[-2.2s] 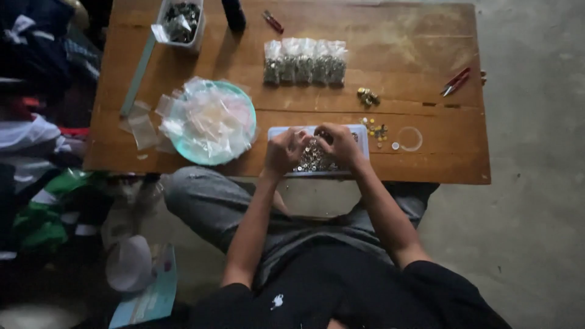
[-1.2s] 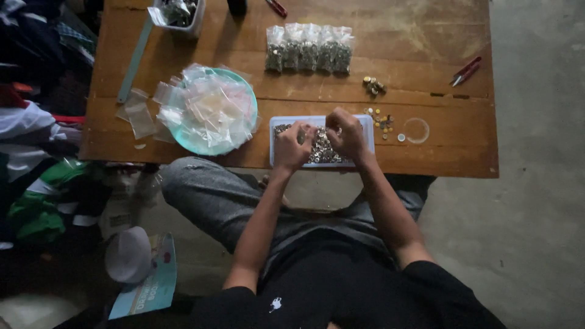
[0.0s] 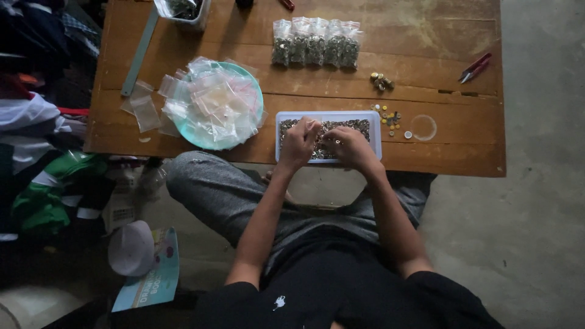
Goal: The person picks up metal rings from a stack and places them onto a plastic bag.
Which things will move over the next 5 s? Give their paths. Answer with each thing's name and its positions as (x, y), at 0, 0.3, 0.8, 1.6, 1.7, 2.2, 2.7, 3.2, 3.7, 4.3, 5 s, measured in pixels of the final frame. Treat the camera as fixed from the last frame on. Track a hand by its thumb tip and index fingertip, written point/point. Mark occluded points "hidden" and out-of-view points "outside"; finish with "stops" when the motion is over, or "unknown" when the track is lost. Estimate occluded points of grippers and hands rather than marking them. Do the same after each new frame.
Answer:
small clear plastic bag: (313, 128) (316, 129) (320, 131) (312, 130) (312, 130) (318, 126) (319, 126) (315, 130) (326, 135) stops
left hand: (319, 123)/(315, 132) (323, 124)/(321, 133) (330, 131)/(323, 133) (330, 131)/(318, 130) (328, 136)/(318, 128) (332, 138)/(325, 113) (330, 139)/(322, 113) (327, 132)/(325, 123) (333, 143)/(323, 138) (333, 140)/(326, 140) (331, 139)/(324, 138)
right hand: (326, 144)/(324, 139) (332, 134)/(328, 130) (336, 130)/(335, 126) (323, 145)/(322, 134) (323, 146)/(323, 141) (330, 132)/(330, 127) (336, 128)/(335, 124) (336, 129)/(335, 124) (344, 127)/(345, 121) (342, 129)/(342, 124) (334, 129)/(332, 125)

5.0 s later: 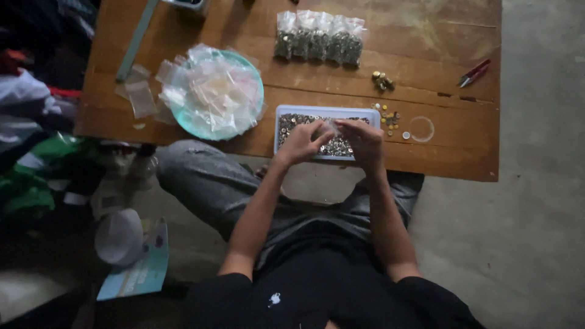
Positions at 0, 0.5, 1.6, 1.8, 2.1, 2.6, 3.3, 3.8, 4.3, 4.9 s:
small clear plastic bag: (327, 129) (317, 124) (331, 136) (324, 131) (316, 124) (317, 124) (323, 130) (332, 132) stops
left hand: (334, 136)/(327, 135) (328, 120)/(323, 129) (336, 146)/(332, 134) (331, 132)/(325, 133) (334, 128)/(318, 128) (332, 135)/(319, 121) (337, 136)/(327, 132) (338, 142)/(329, 134) (337, 144)/(332, 133) (338, 139)/(327, 135)
right hand: (337, 126)/(336, 122) (346, 122)/(350, 122) (339, 127)/(339, 130) (346, 123)/(343, 125) (326, 140)/(328, 130) (330, 137)/(328, 131) (340, 126)/(340, 121) (343, 127)/(346, 118) (336, 128)/(337, 123) (336, 127)/(338, 122)

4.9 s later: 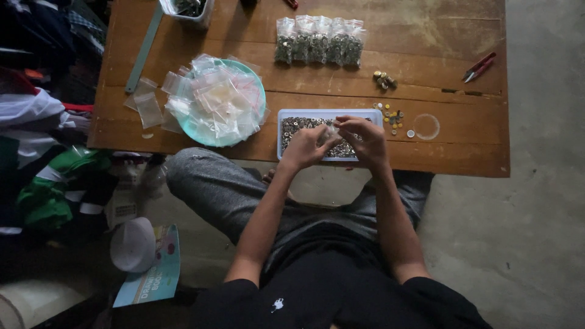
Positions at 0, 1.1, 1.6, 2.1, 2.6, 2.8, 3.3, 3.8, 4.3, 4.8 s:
left hand: (338, 142)/(328, 139) (329, 126)/(318, 134) (339, 138)/(326, 134) (336, 130)/(326, 130) (332, 126)/(325, 131) (333, 127)/(325, 131) (333, 130)/(326, 131) (335, 132)/(327, 130) (337, 133)/(327, 128) (332, 130)/(328, 132)
right hand: (336, 130)/(337, 125) (335, 134)/(337, 131) (334, 130)/(332, 123) (344, 121)/(344, 116) (335, 138)/(335, 133) (336, 138)/(334, 131) (339, 134)/(338, 130) (340, 124)/(343, 115) (333, 125)/(327, 115) (345, 118)/(341, 114)

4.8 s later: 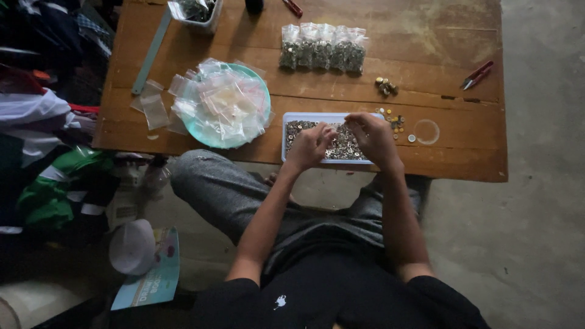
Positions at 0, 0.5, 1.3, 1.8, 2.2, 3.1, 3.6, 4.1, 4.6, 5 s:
right hand: (348, 124)/(344, 119) (329, 152)/(329, 144) (340, 135)/(341, 131) (340, 134)/(341, 129) (335, 137)/(338, 129) (338, 136)/(337, 130) (342, 136)/(339, 130) stops

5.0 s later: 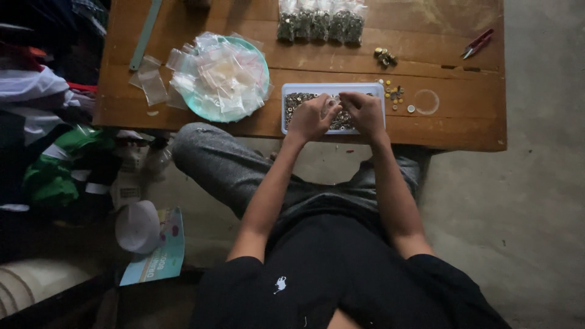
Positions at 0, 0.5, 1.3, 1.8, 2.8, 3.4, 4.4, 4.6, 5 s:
left hand: (340, 108)/(330, 107) (339, 105)/(331, 103) (332, 104)/(330, 103) (338, 104)/(324, 104) (341, 107)/(324, 110) (339, 101)/(324, 112) (332, 101)/(322, 110) (337, 105)/(324, 105) (335, 113)/(323, 97)
right hand: (342, 101)/(338, 94) (345, 93)/(343, 87) (329, 117)/(334, 108) (333, 104)/(334, 104) (327, 106)/(337, 108) (332, 108)/(333, 106) (330, 104)/(327, 96) (334, 100)/(329, 94) (332, 103)/(335, 97)

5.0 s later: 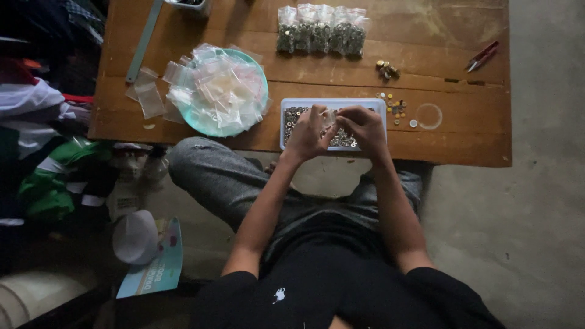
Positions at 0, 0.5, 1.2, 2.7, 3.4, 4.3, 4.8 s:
left hand: (338, 128)/(326, 112) (341, 130)/(334, 117) (340, 143)/(336, 127) (338, 123)/(333, 121) (332, 113)/(324, 117) stops
right hand: (335, 119)/(338, 113) (338, 122)/(342, 113) (340, 119)/(344, 120) (342, 124)/(341, 121) (344, 126)/(343, 123) (336, 135)/(333, 128) (341, 127)/(338, 123)

